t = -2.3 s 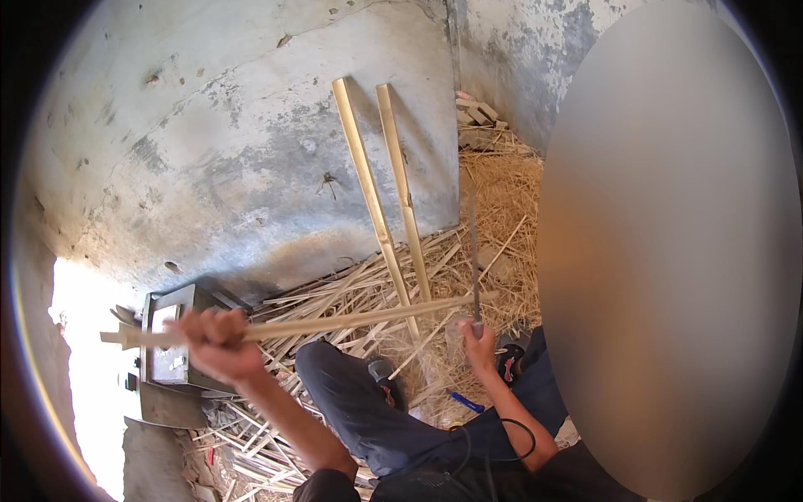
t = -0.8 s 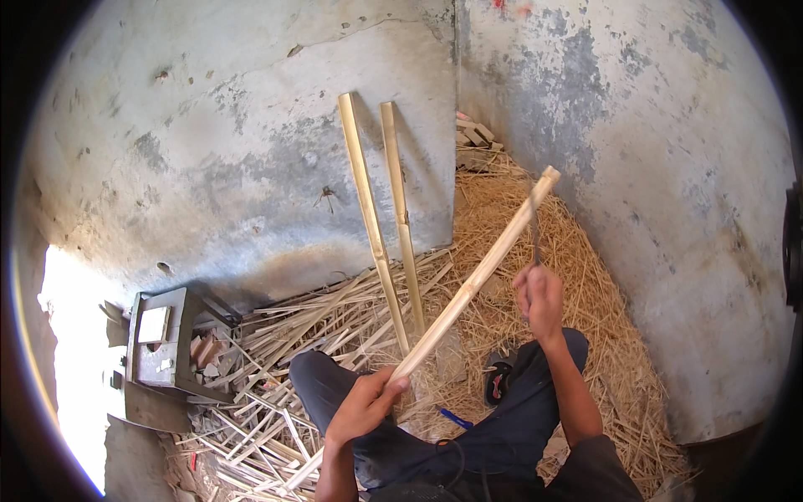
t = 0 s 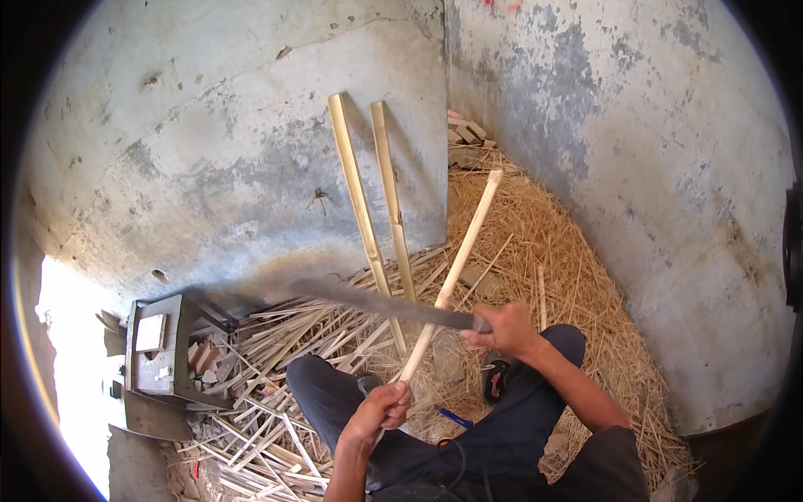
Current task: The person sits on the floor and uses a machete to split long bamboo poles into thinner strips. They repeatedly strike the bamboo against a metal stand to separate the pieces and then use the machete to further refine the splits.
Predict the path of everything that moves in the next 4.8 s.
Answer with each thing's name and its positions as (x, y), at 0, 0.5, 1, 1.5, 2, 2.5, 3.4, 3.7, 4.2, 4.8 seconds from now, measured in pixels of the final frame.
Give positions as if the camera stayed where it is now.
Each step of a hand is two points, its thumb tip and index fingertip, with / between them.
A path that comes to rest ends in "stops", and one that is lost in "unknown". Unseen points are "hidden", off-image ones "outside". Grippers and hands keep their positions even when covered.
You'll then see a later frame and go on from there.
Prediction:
machete: (389, 306) (451, 218) (463, 235) (512, 195) (554, 207) (380, 329) (404, 278) (444, 226) (461, 204) (574, 180)
narrow bamboo strip: (439, 307) (436, 329) (426, 340) (425, 330) (458, 318) (454, 304) (439, 308) (440, 325) (435, 330) (333, 357)
left hand: (401, 383)/(399, 404) (394, 405)/(390, 427) (387, 415)/(380, 438) (393, 399)/(408, 397) (411, 389)/(426, 399) (421, 371)/(413, 367) (424, 372)/(414, 382) (419, 384)/(410, 393) (406, 395)/(398, 403) (314, 429)/(315, 439)
right hand: (462, 337)/(484, 324) (500, 273)/(516, 272) (506, 268)/(522, 269) (533, 271)/(532, 269) (503, 262)/(510, 270) (470, 358)/(477, 344) (472, 329)/(469, 311) (497, 291)/(495, 277) (518, 266)/(514, 252) (580, 238)/(585, 242)

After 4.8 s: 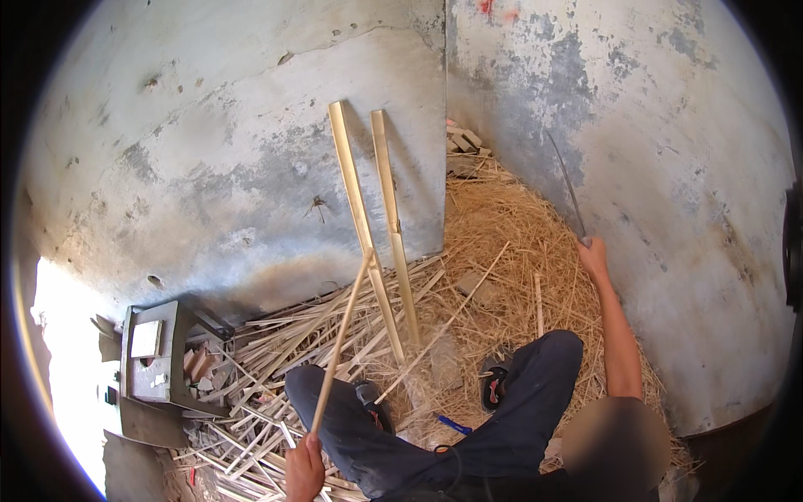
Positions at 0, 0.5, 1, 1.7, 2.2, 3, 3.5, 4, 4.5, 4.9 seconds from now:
machete: (570, 187) (434, 246) (502, 186) (490, 226) (386, 324) (379, 325) (385, 336) (390, 330) (402, 316) (451, 254)
narrow bamboo strip: (333, 364) (422, 311) (437, 335) (452, 326) (452, 313) (453, 312) (450, 321) (454, 339) (439, 344) (424, 353)
left hand: (315, 436)/(316, 446) (383, 381)/(392, 409) (395, 396)/(398, 424) (429, 379)/(433, 397) (441, 367)/(430, 362) (444, 359)/(439, 384) (440, 367)/(432, 382) (440, 384)/(431, 397) (423, 385)/(423, 407) (400, 400)/(400, 422)
right hand: (576, 243)/(581, 248) (495, 302)/(500, 291) (488, 276)/(483, 276) (494, 298)/(505, 291) (474, 345)/(473, 330) (471, 354)/(470, 336) (479, 345)/(476, 332) (486, 332)/(479, 322) (487, 338)/(481, 326) (522, 284)/(522, 272)

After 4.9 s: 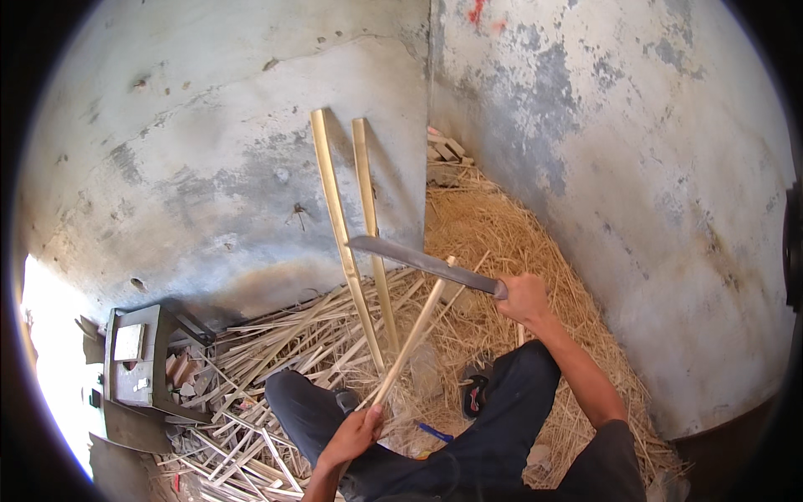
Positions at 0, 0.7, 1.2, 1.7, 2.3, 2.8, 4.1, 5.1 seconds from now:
machete: (429, 264) (541, 214) (380, 310) (368, 329) (383, 310) (439, 256) (427, 297) (377, 315)
narrow bamboo strip: (401, 361) (362, 364) (420, 349) (428, 334) (423, 350) (408, 349) (424, 366) (431, 338)
left hand: (378, 408)/(379, 430) (339, 417)/(342, 440) (388, 400)/(386, 422) (409, 386)/(396, 393) (403, 404)/(388, 407) (384, 398)/(381, 415) (401, 408)/(403, 433) (409, 382)/(419, 391)
right hand: (501, 293)/(500, 281) (547, 265)/(552, 273) (469, 345)/(470, 334) (459, 351)/(460, 339) (476, 322)/(474, 315) (494, 320)/(492, 307) (487, 312)/(488, 305) (462, 351)/(464, 340)

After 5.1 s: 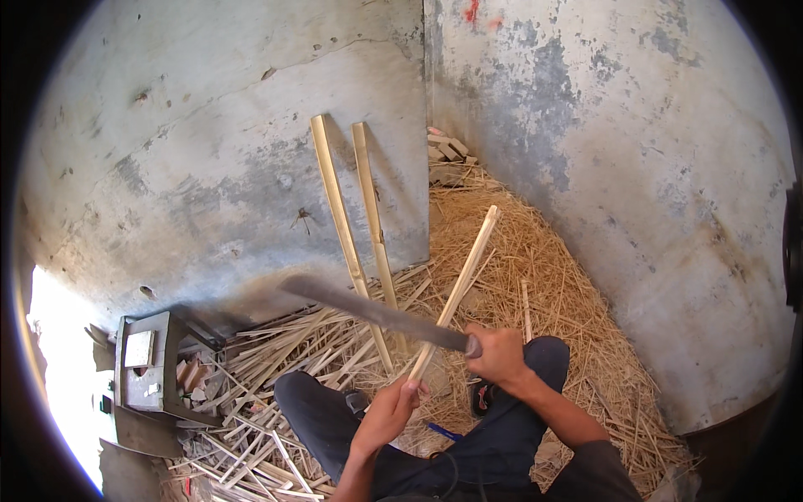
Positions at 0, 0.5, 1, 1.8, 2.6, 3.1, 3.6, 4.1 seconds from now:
machete: (381, 315) (363, 323) (362, 331) (365, 344) (477, 213) (462, 252) (407, 275) (541, 211)
narrow bamboo strip: (435, 336) (435, 326) (430, 326) (438, 333) (425, 357) (426, 342) (425, 355) (411, 388)
left hand: (414, 381)/(424, 389) (422, 372)/(421, 384) (416, 373)/(414, 384) (432, 375)/(419, 388) (399, 412)/(397, 435) (400, 390)/(400, 416) (411, 398)/(404, 416) (384, 444)/(381, 460)
right hand: (467, 349)/(468, 338) (450, 358)/(451, 345) (454, 348)/(455, 338) (457, 352)/(455, 344) (510, 281)/(514, 282) (487, 313)/(497, 319) (484, 316)/(481, 303) (547, 253)/(550, 258)

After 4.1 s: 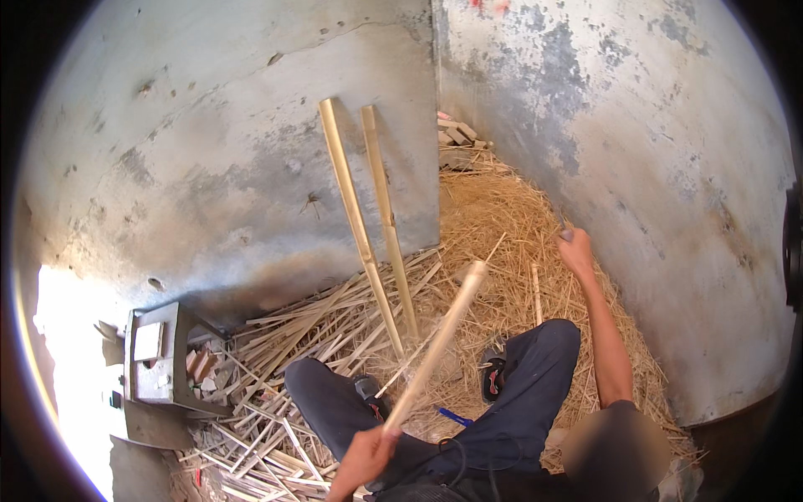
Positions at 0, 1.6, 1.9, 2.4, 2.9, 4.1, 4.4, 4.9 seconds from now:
machete: (552, 195) (506, 265) (513, 266) (506, 265) (509, 263) (533, 243) (541, 233) (536, 235)
narrow bamboo strip: (423, 373) (163, 358) (186, 309) (219, 285) stops
wide bamboo slat: (388, 223) (388, 223) (388, 223) (388, 223) (389, 222) (418, 219) (429, 214) (450, 274)
left hand: (396, 430)/(393, 446) (159, 351)/(171, 344) (183, 309)/(190, 302) (276, 294)/(264, 283) (390, 212)/(367, 190) (420, 181)/(418, 158) (431, 163)/(427, 132) (458, 246)/(458, 221)
right hand: (557, 236)/(561, 242) (537, 307)/(547, 307) (541, 309)/(552, 309) (537, 309)/(548, 309) (535, 308)/(548, 311) (542, 293)/(551, 303) (544, 286)/(553, 297) (541, 286)/(555, 300)

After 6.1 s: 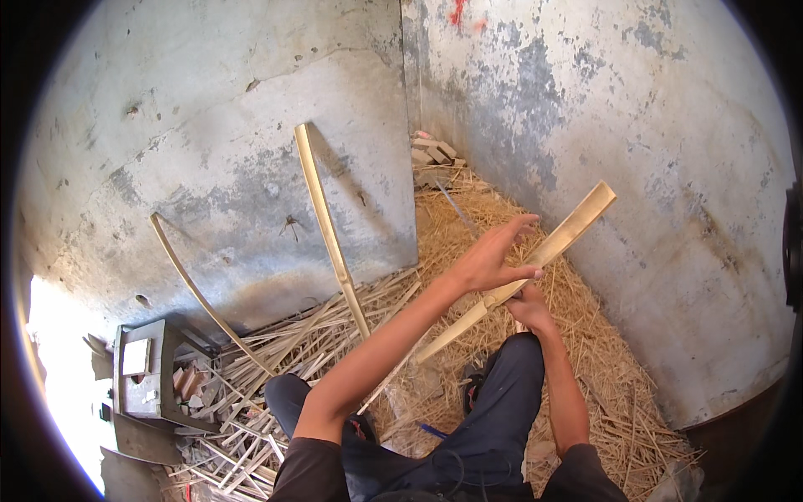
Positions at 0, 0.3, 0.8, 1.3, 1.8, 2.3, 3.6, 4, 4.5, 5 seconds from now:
machete: (472, 227) (449, 221) (527, 241) (526, 255) (503, 274) (449, 297) (430, 306) (431, 331) (448, 309) (428, 299)
wide bamboo slat: (499, 296) (479, 292) (410, 284) (420, 285) (417, 293) (421, 293) (407, 296) (405, 297) (403, 284) (409, 287)
left hand: (537, 266)/(536, 222) (513, 267)/(520, 242) (425, 235)/(432, 210) (434, 236)/(437, 209) (366, 154)/(433, 178) (377, 151)/(429, 190) (353, 163)/(405, 198) (343, 161)/(395, 196) (352, 124)/(407, 150) (378, 122)/(393, 163)
right hand: (498, 295)/(497, 290) (483, 292)/(488, 292) (533, 270)/(513, 295) (534, 285)/(511, 310) (516, 303)/(492, 324) (461, 328)/(444, 354) (439, 330)/(427, 354) (438, 355)/(430, 374) (441, 352)/(443, 361) (421, 355)/(423, 359)

